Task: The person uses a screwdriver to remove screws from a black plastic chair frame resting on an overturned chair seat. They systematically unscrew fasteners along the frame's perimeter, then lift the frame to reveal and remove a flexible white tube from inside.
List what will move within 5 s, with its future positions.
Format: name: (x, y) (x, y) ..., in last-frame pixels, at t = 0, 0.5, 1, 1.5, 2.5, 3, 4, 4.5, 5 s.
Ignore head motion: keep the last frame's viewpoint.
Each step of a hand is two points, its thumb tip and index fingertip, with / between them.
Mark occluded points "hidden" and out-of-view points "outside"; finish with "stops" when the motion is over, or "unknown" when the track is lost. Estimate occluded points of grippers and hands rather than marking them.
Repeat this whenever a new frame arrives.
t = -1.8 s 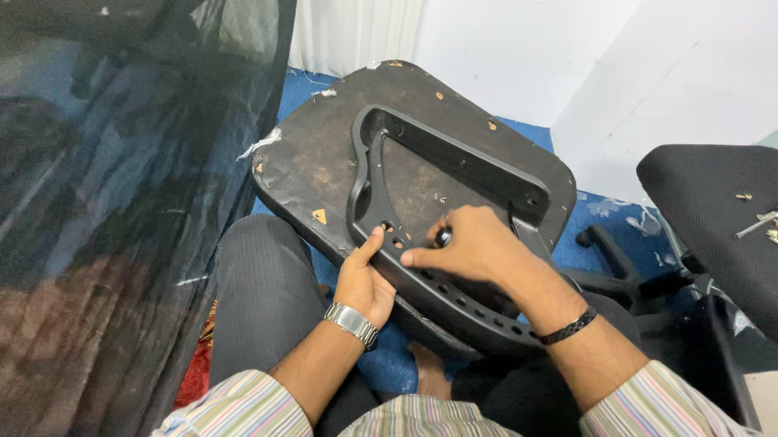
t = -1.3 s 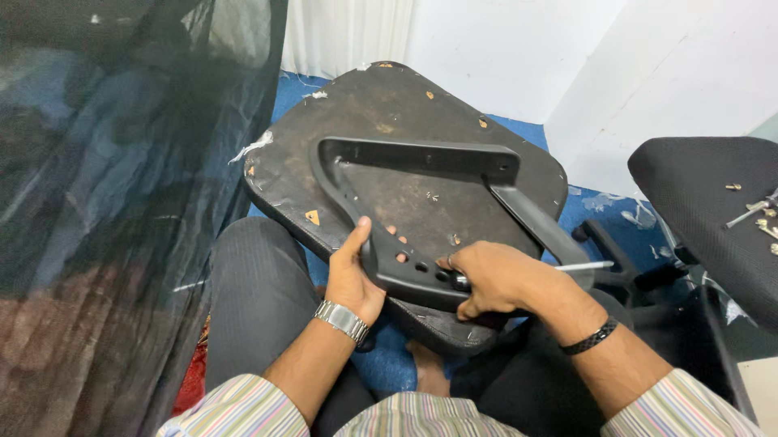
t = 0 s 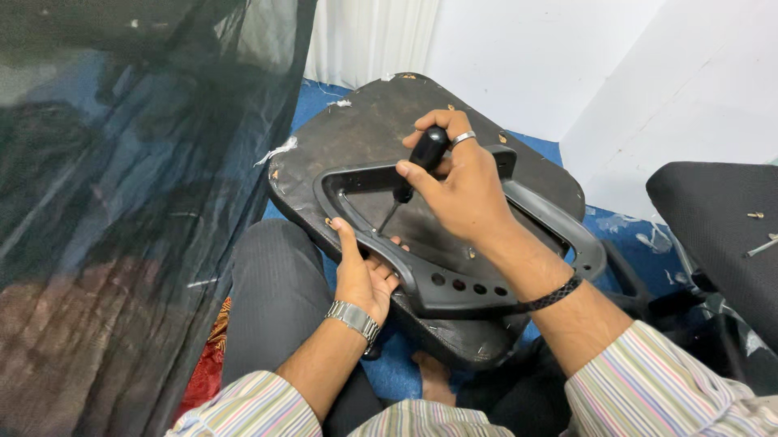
black-handled screwdriver: (411, 180) (396, 177) (374, 181) (384, 179) (403, 176) (388, 180) (378, 183) (376, 184) (369, 172)
right hand: (403, 166)/(420, 124) (382, 169)/(398, 124) (366, 174)/(355, 130) (383, 161)/(370, 127) (401, 150)/(396, 117) (374, 163)/(364, 119) (366, 154)/(363, 130) (365, 154)/(360, 131) (366, 141)/(358, 115)

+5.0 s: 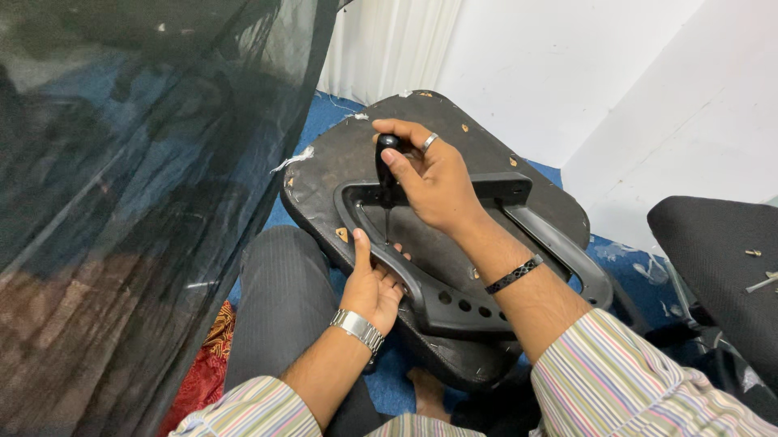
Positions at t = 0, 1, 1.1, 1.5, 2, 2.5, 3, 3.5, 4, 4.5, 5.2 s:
black-handled screwdriver: (388, 186) (398, 193) (391, 189) (394, 191) (399, 186) (402, 188) (447, 154) (409, 234) (449, 213) (463, 221) (522, 245)
small metal screw: hidden hidden hidden hidden hidden hidden (389, 244) (411, 238) (431, 232) (450, 227) hidden
right hand: (387, 156)/(381, 131) (390, 155)/(389, 135) (394, 151)/(387, 132) (402, 152)/(388, 139) (407, 146)/(397, 129) (400, 149)/(398, 121) (419, 153)/(416, 141) (389, 242)/(400, 240) (436, 216)/(441, 214) (456, 228)/(457, 221) (418, 310)/(415, 263)

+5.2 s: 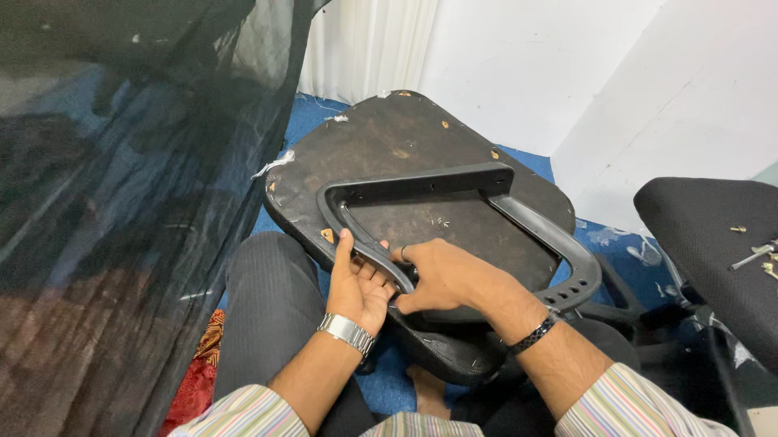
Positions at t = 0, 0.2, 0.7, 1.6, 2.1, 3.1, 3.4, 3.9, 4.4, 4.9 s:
black plastic armrest frame: (425, 289) (424, 282) (452, 259) (432, 261) stops
black-handled screwdriver: (504, 234) (524, 240) (583, 260) (399, 195) (373, 195) (355, 197) stops
right hand: (403, 306)/(398, 260) (428, 306)/(423, 279) (492, 276)/(457, 254) (391, 172)/(408, 144) (352, 191)/(359, 152) (353, 179)/(340, 150) (351, 185)/(348, 157) (351, 186)/(342, 157) (350, 176)/(346, 154) (351, 177)/(343, 156)

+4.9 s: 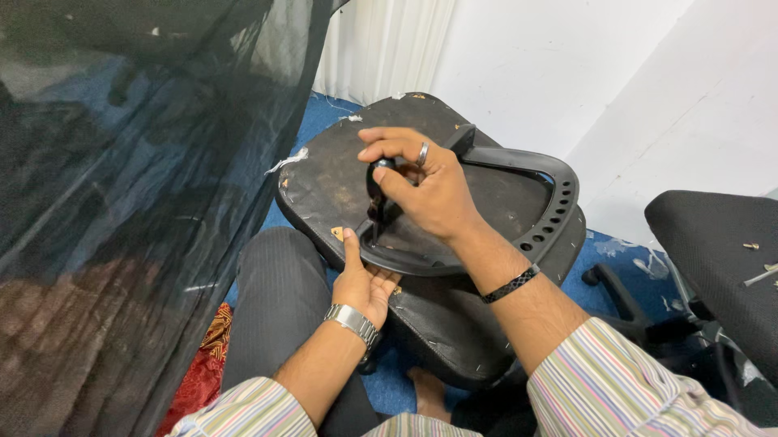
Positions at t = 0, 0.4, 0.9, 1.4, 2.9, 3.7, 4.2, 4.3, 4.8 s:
right hand: (370, 176)/(363, 155) (367, 175)/(363, 152) (384, 158)/(368, 140) (383, 163)/(370, 139) (364, 176)/(358, 148) (364, 172)/(353, 156) (353, 173)/(350, 165) (347, 181)/(349, 159) (365, 165)/(358, 137)

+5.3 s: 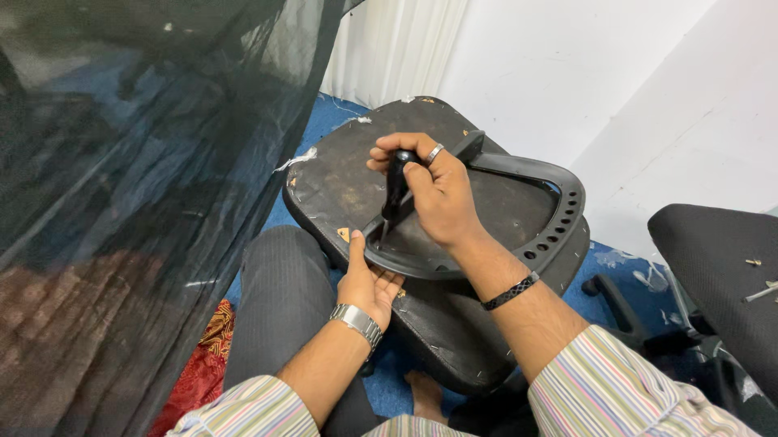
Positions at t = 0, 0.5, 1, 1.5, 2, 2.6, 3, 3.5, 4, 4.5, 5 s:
black plastic armrest frame: (442, 269) (443, 269) (434, 272) (435, 272) (431, 275) (430, 276) (445, 269) (448, 269) (480, 260) (579, 81) (532, 208)
black-handled screwdriver: (394, 195) (432, 170) (401, 237) (407, 229) (401, 239) (395, 239) (456, 215) (496, 235) (582, 190) (612, 153) (555, 264)
small metal screw: hidden hidden (379, 246) (379, 244) (380, 247) (422, 232) (443, 225) hidden hidden hidden hidden
left hand: (355, 233)/(380, 242) (353, 232)/(382, 241) (353, 232)/(384, 242) (353, 232)/(383, 241) (352, 233)/(383, 243) (353, 234)/(382, 243) (353, 233)/(382, 243) (353, 232)/(381, 240) (398, 229)/(400, 223) (499, 125)/(485, 86) (438, 189)/(451, 196)
right hand: (398, 161)/(380, 138) (406, 161)/(402, 158) (388, 246)/(389, 240) (398, 230)/(398, 229) (387, 248)/(382, 241) (387, 243)/(389, 238) (448, 221)/(450, 217) (466, 250)/(485, 240) (539, 179)/(551, 203) (666, 36)/(664, 53) (585, 188)/(565, 175)

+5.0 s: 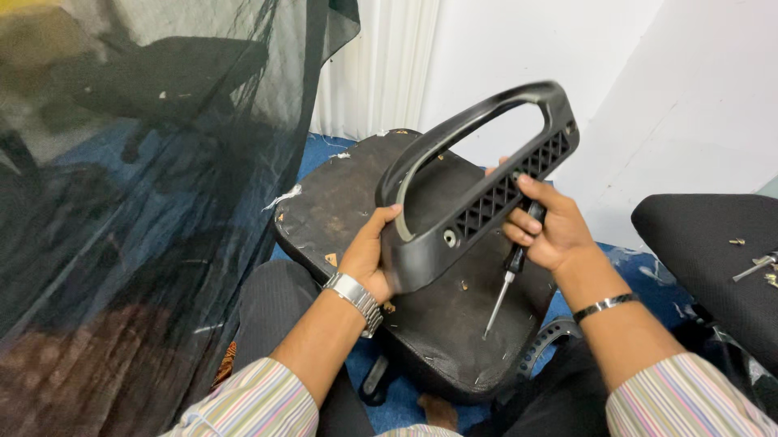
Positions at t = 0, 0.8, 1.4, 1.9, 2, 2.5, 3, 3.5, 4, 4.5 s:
black plastic armrest frame: (480, 209) (425, 243) (415, 238) (414, 241) (415, 241) (415, 243) (422, 243) (438, 245) stops
black-handled screwdriver: (517, 257) (546, 316) (476, 293) (491, 304) (491, 308) (495, 314) (543, 256) (450, 281) (521, 293) (545, 266)
flexible grey-white trim strip: (444, 142) (409, 169) (398, 175) (398, 176) (397, 176) (397, 178) (432, 146) (387, 138) (524, 83) (533, 121)
left hand: (397, 204)/(414, 208) (389, 243)/(364, 245) (384, 246)/(357, 246) (386, 251)/(358, 247) (387, 253)/(358, 247) (385, 254)/(359, 246) (386, 249)/(365, 239) (395, 215)/(388, 198) (429, 240)/(436, 215) (394, 221)/(402, 221)
right hand: (529, 184)/(511, 174) (487, 247)/(493, 259) (399, 278)/(421, 283) (409, 299)/(427, 297) (410, 304)/(432, 302) (417, 308)/(433, 310) (471, 191)/(473, 203) (424, 299)/(435, 293) (494, 210)/(498, 198) (551, 182)/(571, 172)

